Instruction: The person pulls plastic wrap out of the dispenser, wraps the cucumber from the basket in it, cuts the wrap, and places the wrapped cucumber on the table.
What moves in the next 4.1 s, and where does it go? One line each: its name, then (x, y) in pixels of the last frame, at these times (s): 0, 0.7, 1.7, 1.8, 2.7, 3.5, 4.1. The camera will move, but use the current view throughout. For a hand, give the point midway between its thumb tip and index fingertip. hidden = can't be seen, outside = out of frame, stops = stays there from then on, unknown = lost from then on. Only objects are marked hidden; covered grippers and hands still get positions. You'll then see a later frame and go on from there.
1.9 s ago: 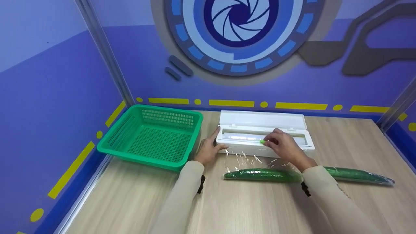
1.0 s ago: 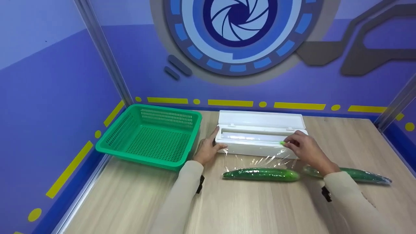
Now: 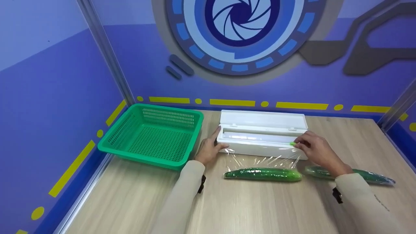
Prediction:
small green slide cutter: (293, 144) (303, 144) (309, 145) (310, 145) hidden hidden (310, 144)
left hand: (226, 137) (226, 137) (226, 137) (225, 137) (226, 138) (232, 150) (231, 154)
right hand: (296, 148) (306, 148) (312, 147) (311, 148) (306, 155) (306, 156) (305, 161)

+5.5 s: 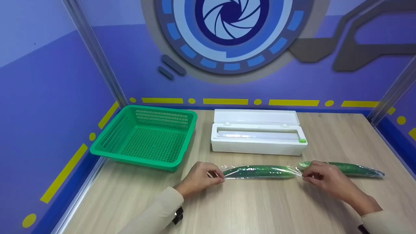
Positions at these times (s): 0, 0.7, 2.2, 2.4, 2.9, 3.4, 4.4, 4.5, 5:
left hand: (226, 181) (226, 183) (230, 173) (229, 172) stops
right hand: (305, 181) (301, 185) (289, 176) stops

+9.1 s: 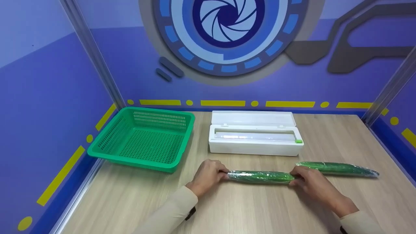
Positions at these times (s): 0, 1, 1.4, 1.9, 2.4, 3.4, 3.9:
green cucumber: (259, 177) (283, 181) (292, 182) (302, 183) (312, 183) (323, 184) (328, 184)
sheet of clear plastic wrap: (259, 177) (283, 181) (292, 182) (302, 183) (312, 183) (323, 184) (328, 184)
left hand: (232, 175) (253, 182) (260, 183) (271, 185) (280, 185) (291, 185) (295, 186)
right hand: (290, 182) (314, 185) (322, 185) (333, 185) (342, 185) (355, 185) (360, 186)

